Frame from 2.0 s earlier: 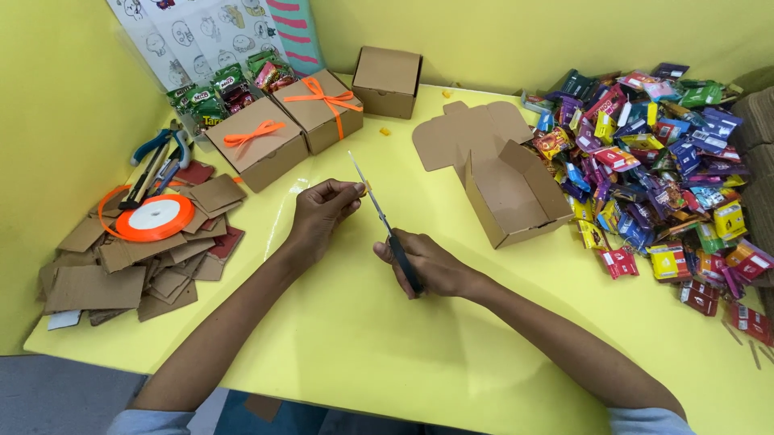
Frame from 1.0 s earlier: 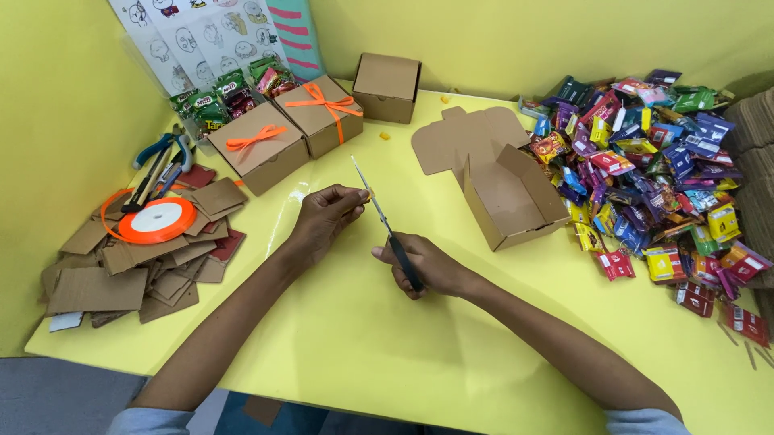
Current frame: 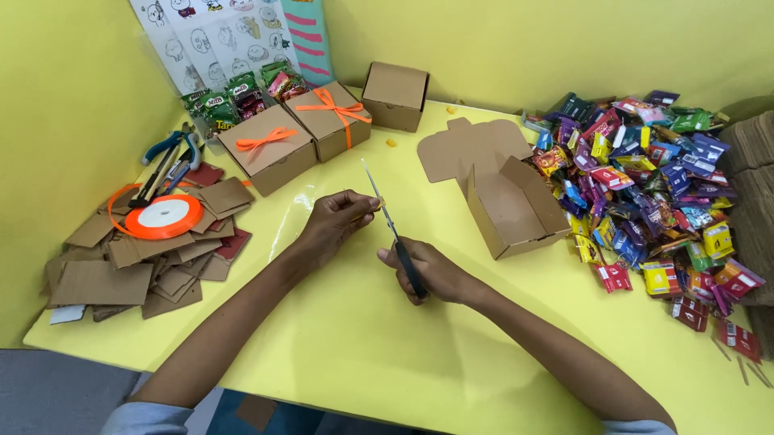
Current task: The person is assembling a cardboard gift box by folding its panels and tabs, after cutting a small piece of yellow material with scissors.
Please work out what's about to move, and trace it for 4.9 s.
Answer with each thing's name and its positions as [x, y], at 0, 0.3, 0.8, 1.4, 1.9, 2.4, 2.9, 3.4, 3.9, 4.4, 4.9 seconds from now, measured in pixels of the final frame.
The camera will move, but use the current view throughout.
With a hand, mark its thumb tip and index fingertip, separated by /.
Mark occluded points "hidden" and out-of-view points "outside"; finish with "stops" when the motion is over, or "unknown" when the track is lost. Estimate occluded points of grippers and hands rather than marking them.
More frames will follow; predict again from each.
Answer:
black-handled scissors: [397, 239] [398, 241] [397, 237] [409, 224] [405, 233] [400, 236] stops
left hand: [379, 201]/[372, 203] [379, 201]/[373, 203] [372, 193]/[369, 193] [368, 191]/[369, 191] [367, 187]/[367, 188] [368, 186]/[366, 193] [368, 188]/[368, 194] [370, 191]/[371, 196] [372, 193]/[373, 199] stops
right hand: [380, 252]/[394, 267] [381, 261]/[394, 272] [382, 247]/[396, 266] [391, 245]/[403, 251] [394, 249]/[404, 267] [389, 254]/[400, 272] stops

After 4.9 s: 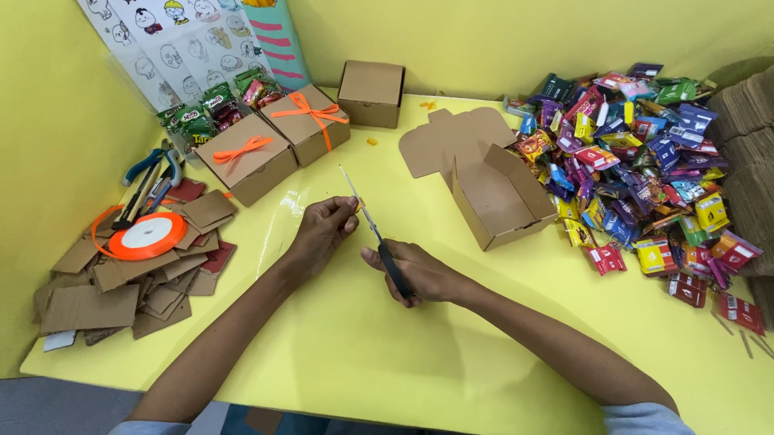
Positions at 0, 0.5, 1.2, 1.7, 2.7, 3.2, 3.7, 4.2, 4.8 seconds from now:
right hand: [359, 254]/[381, 274] [361, 248]/[383, 269] [359, 246]/[382, 269] [358, 248]/[382, 270] [363, 243]/[383, 268] [356, 244]/[377, 269] [355, 247]/[379, 269] [358, 250]/[380, 268] [373, 237]/[380, 251]

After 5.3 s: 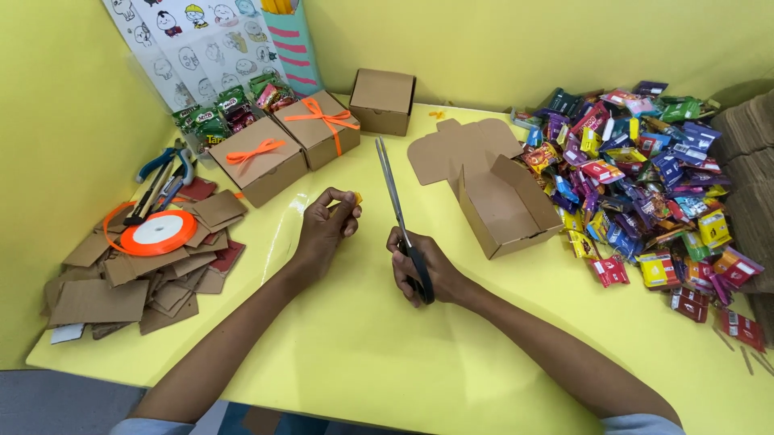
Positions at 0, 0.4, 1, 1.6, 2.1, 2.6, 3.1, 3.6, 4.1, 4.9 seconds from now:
black-handled scissors: [403, 231] [397, 225] [400, 226] [388, 237] [385, 240] [385, 242] [387, 242] [389, 244] [420, 276] [427, 313]
small yellow piece: [357, 197] [359, 205] [358, 193] [357, 193] [354, 195] [356, 201] [359, 202] [362, 205] [393, 232] [399, 261]
left hand: [353, 195]/[351, 200] [352, 197]/[351, 199] [355, 198]/[353, 187] [355, 199]/[351, 194] [353, 198]/[349, 195] [359, 204]/[352, 200] [360, 204]/[354, 201] [364, 205]/[357, 204] [393, 229]/[392, 239] [400, 259]/[392, 279]
right hand: [389, 250]/[392, 260] [389, 247]/[379, 249] [394, 246]/[384, 243] [386, 262]/[385, 270] [386, 263]/[387, 273] [382, 261]/[389, 276] [383, 261]/[388, 277] [385, 261]/[387, 280] [418, 291]/[407, 310] [418, 322]/[435, 363]

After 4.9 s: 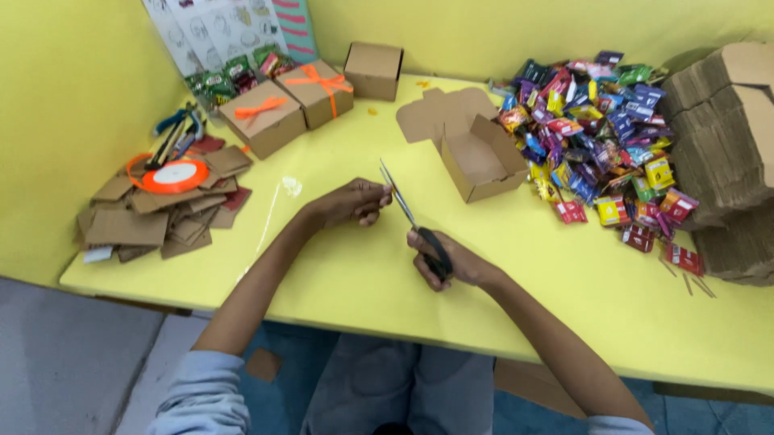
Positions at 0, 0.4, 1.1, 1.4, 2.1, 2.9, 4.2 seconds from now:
right hand: [406, 231]/[421, 267] [406, 234]/[414, 263] [407, 236]/[406, 258] [404, 237]/[407, 257] [400, 237]/[410, 254] [403, 239]/[409, 255] [405, 241]/[426, 242]

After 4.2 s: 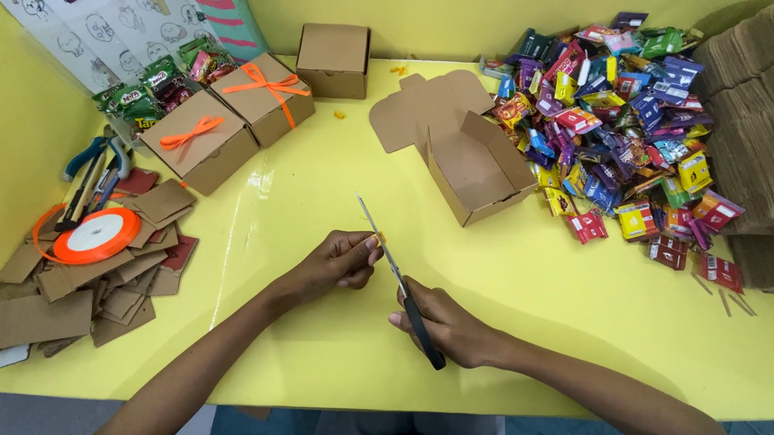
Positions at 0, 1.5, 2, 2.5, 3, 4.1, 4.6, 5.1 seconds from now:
small yellow piece: [380, 239] [381, 239] [382, 239] [382, 240] [379, 243] [373, 228] [364, 219] [368, 228]
left hand: [376, 240]/[366, 267] [377, 240]/[369, 266] [377, 241]/[369, 267] [377, 241]/[370, 266] [379, 241]/[369, 266] [369, 226]/[369, 260] [360, 218]/[338, 244] [367, 229]/[340, 251]
right hand: [389, 316]/[415, 313] [382, 294]/[405, 310] [382, 296]/[405, 311] [382, 297]/[406, 310] [381, 300]/[406, 309] [394, 300]/[406, 312] stops

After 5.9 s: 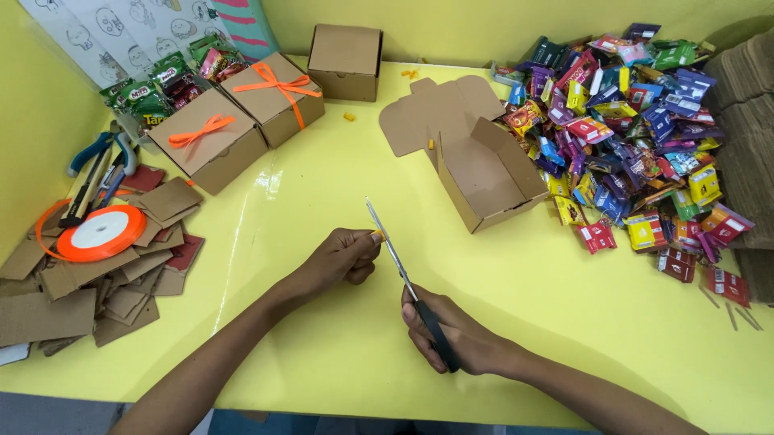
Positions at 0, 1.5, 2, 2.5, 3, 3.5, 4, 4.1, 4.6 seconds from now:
black-handled scissors: [411, 291] [405, 248] [406, 244] stops
small yellow piece: [381, 236] [373, 195] [380, 194] [378, 196] [379, 194] [379, 197] stops
left hand: [381, 235]/[350, 251] [377, 198]/[373, 215] [380, 198]/[373, 213] [382, 200]/[374, 215] [381, 199]/[375, 214] [382, 203]/[374, 218] [380, 203]/[373, 216] [381, 202]/[374, 217] [383, 206]/[376, 222]
right hand: [401, 304]/[413, 323] [401, 263]/[394, 279] [395, 266]/[403, 280] [401, 254]/[400, 275] [388, 265]/[400, 275] [399, 251]/[392, 270] [391, 266]/[401, 273] [391, 260]/[397, 273] [395, 255]/[398, 269]

